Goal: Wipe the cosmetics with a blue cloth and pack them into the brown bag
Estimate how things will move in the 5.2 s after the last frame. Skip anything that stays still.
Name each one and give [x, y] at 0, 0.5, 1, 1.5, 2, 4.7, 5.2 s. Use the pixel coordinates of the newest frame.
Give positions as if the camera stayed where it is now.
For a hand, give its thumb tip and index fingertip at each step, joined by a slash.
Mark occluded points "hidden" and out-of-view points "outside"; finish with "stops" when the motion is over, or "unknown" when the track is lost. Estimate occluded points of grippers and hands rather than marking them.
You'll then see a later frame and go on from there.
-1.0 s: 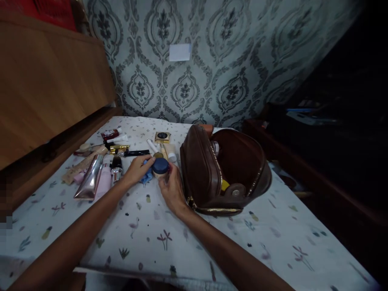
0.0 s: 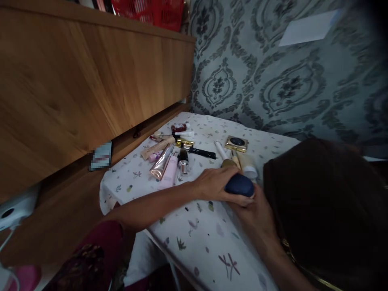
beige jar with dark blue lid: [240, 188] [238, 190] [236, 186] [243, 184] [238, 188] outside outside
blue cloth: hidden hidden [222, 197] [225, 196] [228, 199] [227, 205] [231, 207]
left hand: [252, 204]/[242, 178] [251, 205]/[246, 180] [248, 185]/[239, 175] [239, 178]/[235, 170] [240, 183]/[239, 174] [255, 180]/[236, 189] [263, 191]/[242, 194]
right hand: [226, 191]/[236, 181] [224, 193]/[236, 184] [226, 194]/[242, 177] [251, 191]/[247, 181] unknown

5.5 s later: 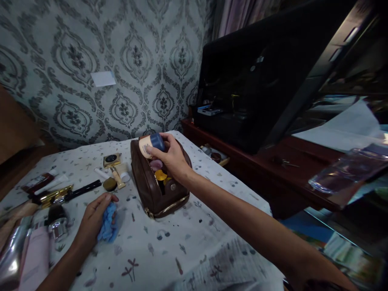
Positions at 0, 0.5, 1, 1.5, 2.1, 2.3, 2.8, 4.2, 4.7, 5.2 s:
beige jar with dark blue lid: [152, 145] [146, 146] [146, 147] [146, 146] [147, 148] [147, 149] [150, 156] [153, 157] hidden hidden
blue cloth: [109, 223] [116, 226] stops
left hand: [114, 194]/[115, 201] [125, 201]/[126, 206] stops
right hand: [147, 147]/[155, 137] [146, 155]/[145, 143] [152, 153]/[149, 142] [148, 154]/[149, 141] [147, 158]/[149, 140] [148, 158]/[148, 141] [158, 163]/[150, 155] [154, 158]/[151, 152] [151, 164]/[148, 163] [144, 164]/[142, 159]

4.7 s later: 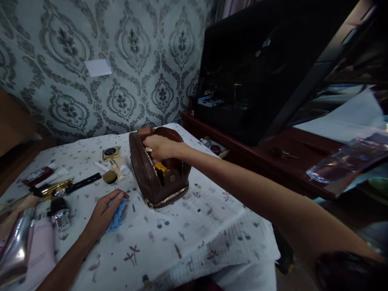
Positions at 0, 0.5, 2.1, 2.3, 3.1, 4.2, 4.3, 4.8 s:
blue cloth: [118, 214] [125, 212] [133, 207] [134, 205] [110, 207] hidden hidden [83, 177]
left hand: [125, 193]/[127, 200] [126, 192]/[126, 199] [126, 190]/[126, 197] [128, 191]/[126, 198] [119, 183]/[121, 188] unknown

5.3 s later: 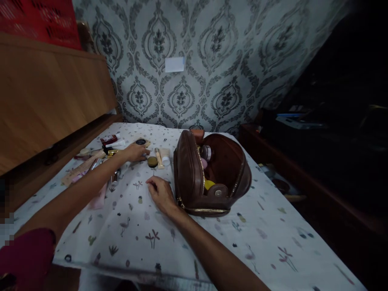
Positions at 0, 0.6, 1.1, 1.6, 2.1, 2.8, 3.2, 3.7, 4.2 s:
blue cloth: [133, 159] [131, 169] [138, 154] [138, 156] [137, 159] [137, 159] [137, 159] [139, 159] [133, 165]
square gold compact with black circle: [141, 142] [141, 142] [143, 142] [147, 144] [147, 153] [141, 161] [139, 178] [137, 182] [140, 182]
left hand: [145, 158]/[148, 155] [144, 164]/[146, 159] [146, 141]/[141, 138] [149, 145]/[148, 137] [136, 157]/[147, 149] [144, 164]/[145, 149] [141, 178]/[139, 171] [137, 161]/[139, 157] [135, 159]/[131, 160]
right hand: [150, 186]/[144, 185] [149, 187]/[144, 185] [149, 187]/[144, 186] [149, 187]/[144, 186] [149, 187]/[144, 187] [150, 185]/[145, 183] [144, 185]/[147, 174] [142, 188]/[146, 189] [144, 184]/[149, 186]

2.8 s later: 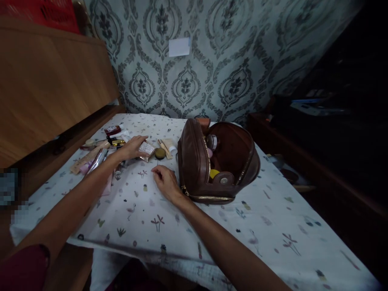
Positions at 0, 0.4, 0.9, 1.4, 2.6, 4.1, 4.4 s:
blue cloth: [142, 148] [142, 148] [143, 149] [138, 154] [140, 159] [144, 162] [146, 161]
square gold compact with black circle: [146, 150] [144, 166] [142, 170] [145, 170] [145, 169] [154, 167] [158, 165]
left hand: [149, 154]/[149, 139] [146, 167]/[144, 160] [142, 151]/[144, 147] [140, 149]/[136, 149] [140, 149]/[139, 155] [147, 153]/[146, 155] [149, 157]/[148, 156]
right hand: [155, 174]/[150, 172] [150, 174]/[152, 163] [147, 177]/[152, 177] [150, 173]/[154, 175] [151, 170]/[155, 171] [157, 165]/[159, 161] [163, 159]/[164, 157]

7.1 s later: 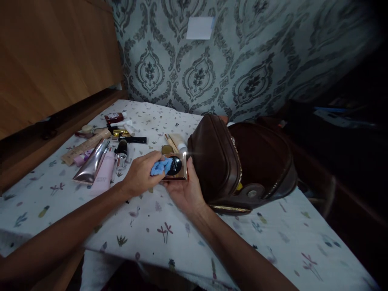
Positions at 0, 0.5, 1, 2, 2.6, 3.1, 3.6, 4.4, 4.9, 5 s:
blue cloth: [161, 167] [164, 172] [154, 167] [157, 171] [179, 165] [204, 159] [221, 151] [220, 151] stops
square gold compact with black circle: [175, 167] [177, 164] [170, 166] [174, 163] [177, 161] [236, 129] [264, 139] [237, 148] hidden hidden
left hand: [162, 169]/[162, 167] [157, 172]/[165, 174] [159, 159]/[160, 158] [167, 171]/[164, 170] unknown
right hand: [188, 155]/[171, 157] [191, 155]/[175, 158] [178, 160]/[171, 160] [182, 160]/[178, 155] [173, 164]/[186, 133] [256, 122]/[248, 105] [268, 138]/[271, 127] [237, 151]/[237, 143] [230, 160]/[234, 144] [236, 168]/[233, 147]

